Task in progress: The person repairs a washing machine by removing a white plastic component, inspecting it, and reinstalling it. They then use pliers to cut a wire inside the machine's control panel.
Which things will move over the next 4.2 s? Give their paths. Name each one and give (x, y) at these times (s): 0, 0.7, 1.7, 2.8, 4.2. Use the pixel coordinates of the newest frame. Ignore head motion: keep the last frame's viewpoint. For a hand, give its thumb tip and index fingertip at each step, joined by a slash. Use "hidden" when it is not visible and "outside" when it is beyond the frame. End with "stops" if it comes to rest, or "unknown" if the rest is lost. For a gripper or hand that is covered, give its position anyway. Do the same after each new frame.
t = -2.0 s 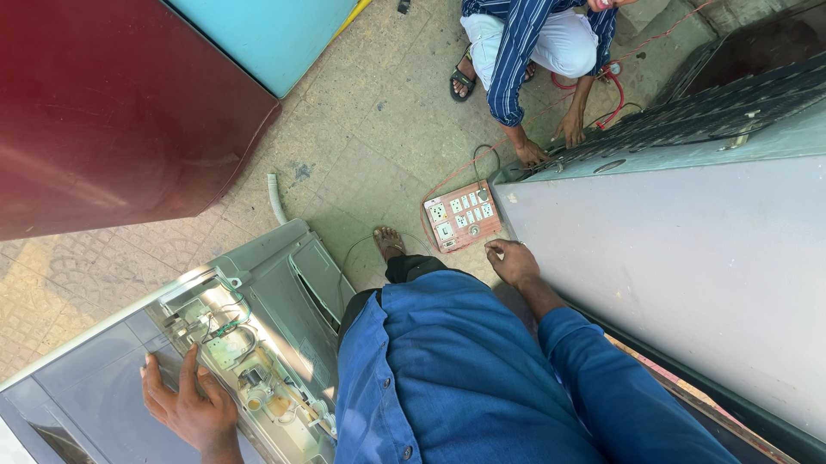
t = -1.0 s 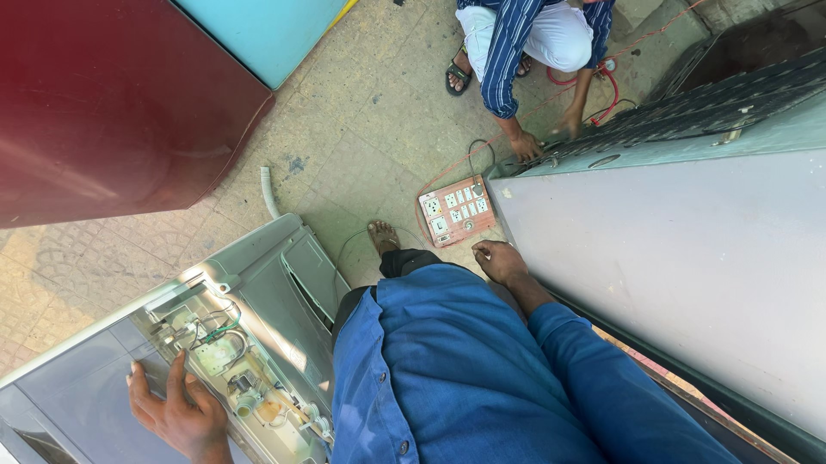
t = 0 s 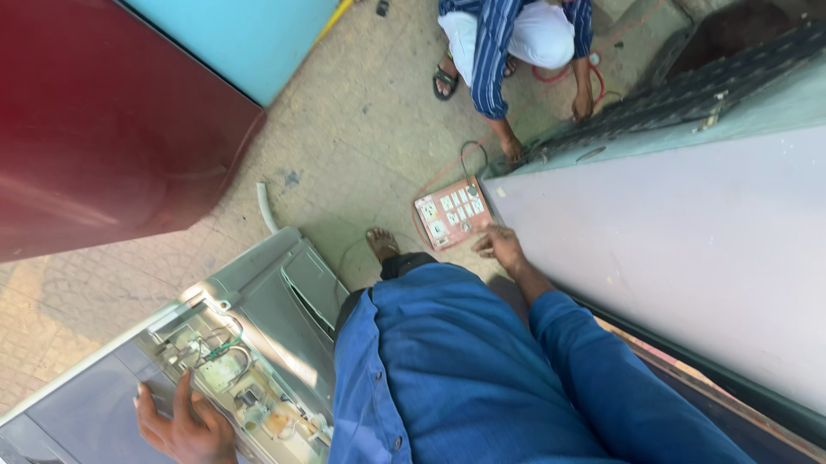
left hand: (196, 399)/(189, 383) (198, 389)/(194, 379) (202, 382)/(199, 373) (201, 388)/(192, 375) (204, 361)/(194, 353)
right hand: (484, 227)/(471, 233) (488, 216)/(472, 230) (616, 204)/(612, 207) (587, 217)/(594, 217) (541, 229)/(564, 208)

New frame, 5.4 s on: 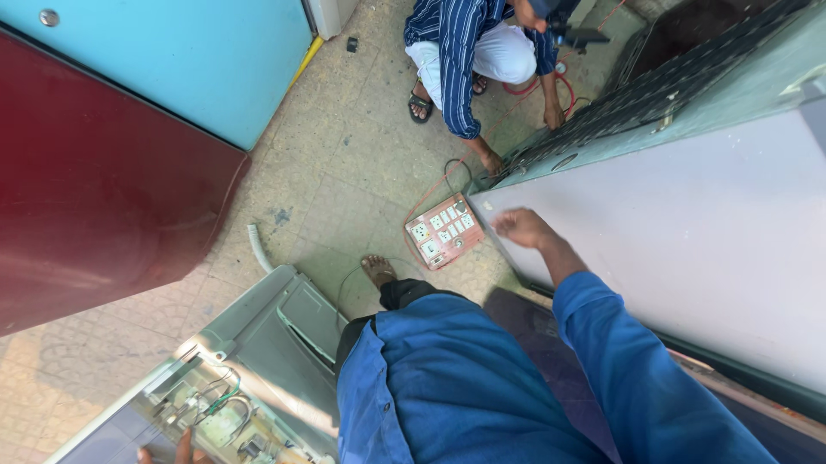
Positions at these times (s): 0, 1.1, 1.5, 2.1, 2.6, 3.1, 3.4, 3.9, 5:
left hand: (202, 421)/(193, 413) (207, 432)/(199, 423) (206, 433)/(196, 423) (207, 441)/(203, 431) (204, 442)/(201, 431) (202, 440)/(197, 432) (200, 441)/(197, 433) (202, 436)/(197, 427) (212, 450)/(200, 426)
right hand: (493, 230)/(489, 223) (473, 277)/(471, 246) (515, 231)/(502, 197) (490, 298)/(482, 288) (479, 281)/(466, 268) (487, 285)/(475, 274) (487, 282)/(474, 272) (488, 277)/(478, 269) (485, 269)/(474, 264)

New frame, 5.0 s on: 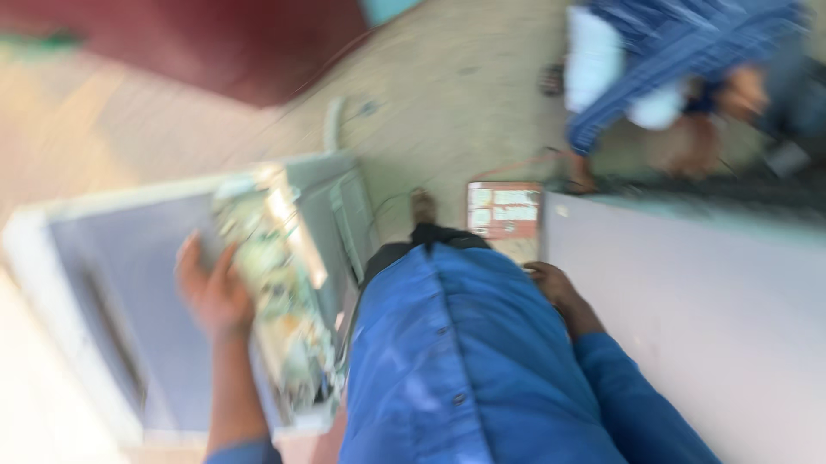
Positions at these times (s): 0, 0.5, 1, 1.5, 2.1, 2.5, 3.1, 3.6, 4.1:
left hand: (231, 272)/(234, 246) (217, 251)/(216, 224) (258, 248)/(204, 224) (262, 245)/(166, 216) (281, 253)/(194, 218) (287, 255)/(208, 221) (280, 262)/(188, 220) (277, 265)/(180, 225) (281, 272)/(182, 228)
right hand: (526, 274)/(518, 264) (526, 263)/(510, 247) (516, 309)/(510, 296) (527, 342)/(520, 330) (450, 291)/(443, 281) (302, 269)/(295, 246) (301, 257)/(297, 238) (309, 259)/(302, 240) (299, 269)/(292, 246)

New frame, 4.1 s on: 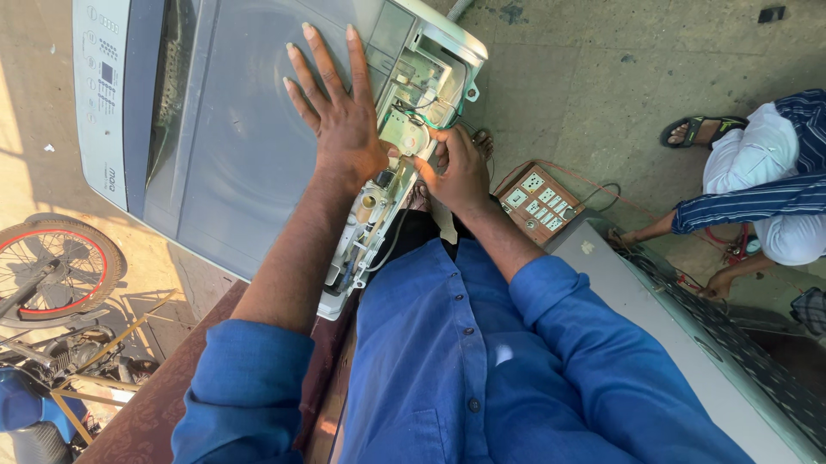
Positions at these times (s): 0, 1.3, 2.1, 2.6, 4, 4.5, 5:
thin green wire: (426, 121) (426, 121) (426, 121) (426, 121) (442, 111) (443, 113) (441, 102)
left hand: (399, 154)/(352, 36) (391, 154)/(341, 40) (393, 139)/(336, 32) (415, 127)/(412, 107) (427, 104)/(419, 109) stops
right hand: (416, 162)/(429, 135) (554, 230)/(552, 221) (556, 252)/(554, 242) (547, 223)/(543, 212) (464, 139)/(455, 109) (459, 138)/(447, 117) (444, 110)/(459, 94)

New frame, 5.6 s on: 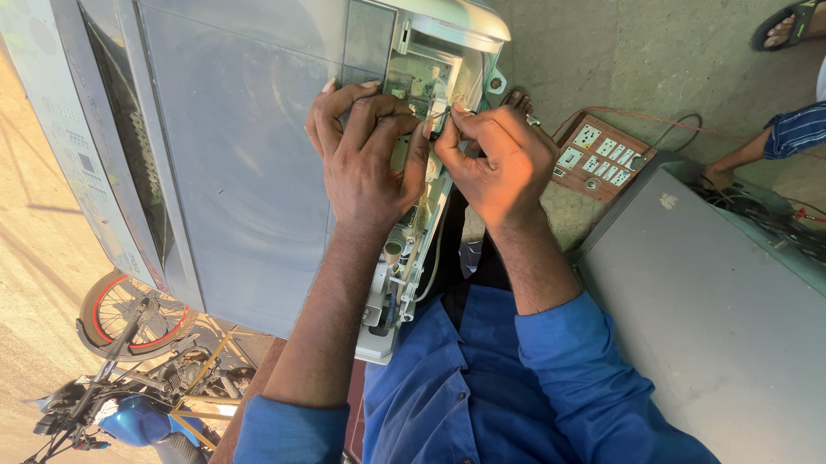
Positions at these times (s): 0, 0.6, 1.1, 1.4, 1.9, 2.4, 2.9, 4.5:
thin green wire: (439, 122) (438, 122) (437, 124) (434, 123) (434, 132) (414, 182) (302, 271) outside
left hand: (427, 121)/(413, 127) (427, 123)/(414, 128) (432, 129)/(422, 121) (428, 127)/(423, 119) (421, 120)/(422, 127) (403, 138)/(404, 150) (340, 188)/(342, 192) (331, 210)/(325, 203)
right hand: (447, 117)/(458, 114) (450, 132)/(466, 112) (449, 127)/(459, 119) (450, 124)/(458, 114) (453, 125)/(461, 119) (424, 171)/(430, 165) (375, 238)/(381, 233) unknown

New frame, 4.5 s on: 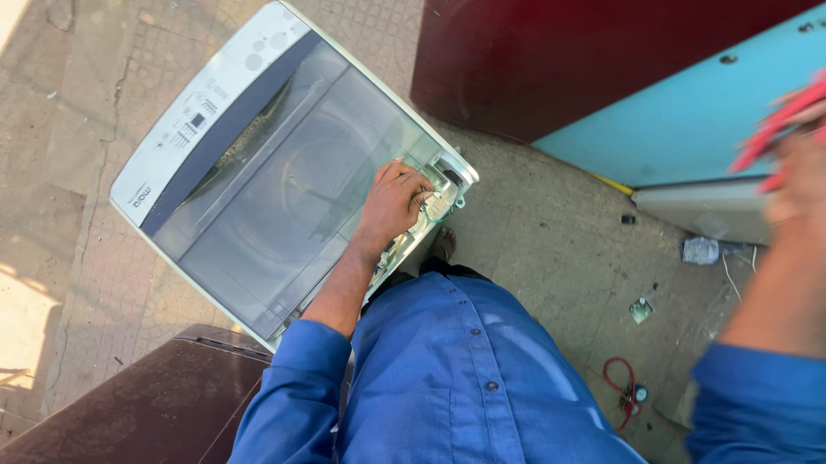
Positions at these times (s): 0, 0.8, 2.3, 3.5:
red-handled pliers: hidden (535, 242) (501, 219) (476, 211)
left hand: (430, 193)/(428, 188) (475, 198)/(474, 191) (474, 207)/(469, 203) (466, 155)/(464, 185)

